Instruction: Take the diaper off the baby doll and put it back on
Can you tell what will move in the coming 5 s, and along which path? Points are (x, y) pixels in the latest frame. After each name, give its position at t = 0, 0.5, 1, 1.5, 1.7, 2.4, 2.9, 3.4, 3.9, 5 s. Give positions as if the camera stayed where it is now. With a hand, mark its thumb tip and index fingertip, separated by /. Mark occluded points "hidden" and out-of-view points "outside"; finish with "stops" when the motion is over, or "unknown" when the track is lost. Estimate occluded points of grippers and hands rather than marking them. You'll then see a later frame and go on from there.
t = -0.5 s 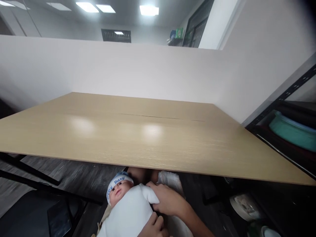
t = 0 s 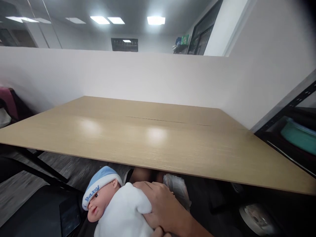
baby doll in white outfit and blue cap: (126, 227) (159, 221) (161, 185) (163, 176) (163, 169) (160, 132) (159, 120) (160, 116) stops
left hand: (149, 207)/(150, 190) (123, 208)/(111, 192) (138, 162)/(140, 157) (139, 158)/(139, 152) (133, 155)/(131, 150) (139, 128)/(137, 124) (141, 118)/(139, 114) (142, 116)/(140, 112) (142, 117)/(139, 113) (138, 121)/(134, 116)
right hand: (139, 210)/(132, 190) (190, 195)/(182, 170) (185, 164)/(183, 155) (192, 165)/(191, 162) (191, 162)/(190, 159) (181, 134)/(181, 133) (177, 122)/(178, 120) unknown

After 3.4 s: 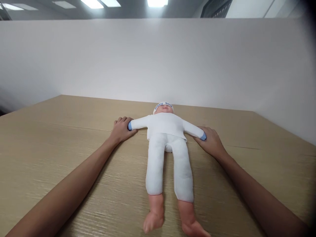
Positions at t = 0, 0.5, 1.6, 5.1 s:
left hand: (136, 129)/(134, 122) (136, 131)/(132, 125) (128, 141)/(123, 130) outside

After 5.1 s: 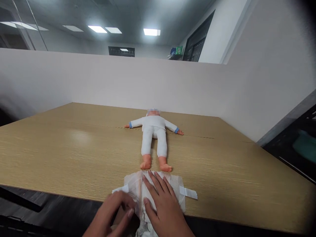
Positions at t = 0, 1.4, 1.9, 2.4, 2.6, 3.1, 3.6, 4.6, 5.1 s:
baby doll in white outfit and blue cap: (154, 126) (153, 121) (149, 121) (148, 120) (149, 120) (152, 127) (151, 129) (150, 126) (152, 123)
white disposable diaper: (151, 201) (147, 186) (150, 161) (146, 148) (148, 149) (148, 149) (148, 149) (149, 143) (152, 129)
left hand: (131, 203)/(134, 199) (162, 135)/(164, 128) (159, 124)/(162, 118) (159, 124)/(163, 117) (160, 130)/(162, 124) (143, 147)/(147, 139) (126, 154)/(141, 149) (139, 140)/(139, 141) (146, 119)/(145, 121)
right hand: (148, 198)/(142, 177) (144, 179)/(139, 163) (143, 139)/(141, 133) (149, 135)/(146, 132) (160, 138)/(161, 135) (166, 146)/(158, 138) (170, 154)/(159, 152) (163, 144)/(160, 146) (159, 119)/(158, 123)

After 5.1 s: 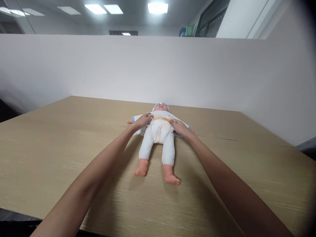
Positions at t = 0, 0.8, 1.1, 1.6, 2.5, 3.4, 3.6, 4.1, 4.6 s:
baby doll in white outfit and blue cap: (160, 123) (160, 142) (161, 143) (160, 140) stops
white disposable diaper: (160, 130) (160, 153) (160, 153) (161, 158) (162, 155) (163, 153) (159, 151) (159, 149) (158, 153)
right hand: (170, 118)/(167, 122) (174, 138)/(173, 141) (185, 146)/(184, 146) (186, 156)/(190, 158) (181, 136)/(184, 144) (177, 149)/(170, 137) (176, 150)/(169, 137) (171, 146)/(166, 135) (150, 138)/(147, 140)

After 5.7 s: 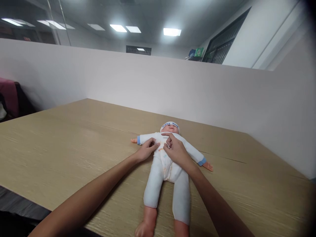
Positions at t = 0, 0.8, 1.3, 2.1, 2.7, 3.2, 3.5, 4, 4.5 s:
left hand: (162, 142)/(157, 146) (167, 179)/(160, 174) (168, 171)/(159, 172) (166, 169)/(159, 165) (165, 165)/(159, 163) (167, 168)/(163, 168) (165, 163)/(163, 166) (165, 162)/(162, 165) (168, 167)/(166, 164)
right hand: (167, 144)/(163, 135) (179, 182)/(177, 184) (172, 175)/(172, 175) (176, 173)/(181, 169) (178, 171)/(181, 171) (178, 173)/(179, 172) (178, 171)/(176, 172) (176, 169)/(172, 170) (174, 171)/(171, 170)

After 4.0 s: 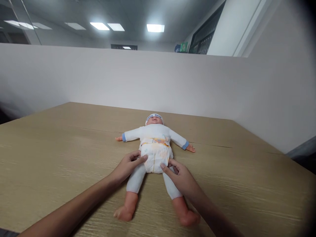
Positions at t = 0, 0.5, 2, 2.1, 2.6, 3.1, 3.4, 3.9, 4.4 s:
left hand: (149, 156)/(148, 160) (152, 161)/(152, 159) (153, 170)/(152, 162) (153, 169)/(151, 163) (154, 169)/(153, 160) (149, 160)/(150, 158) (143, 162)/(144, 157) (132, 143)/(130, 146) (139, 137)/(138, 128)
right hand: (160, 162)/(158, 163) (160, 164)/(157, 164) (157, 167)/(156, 162) (157, 167)/(156, 162) (157, 169)/(156, 163) (160, 168)/(160, 162) (170, 174)/(167, 163) (185, 153)/(188, 160) (175, 142)/(175, 132)

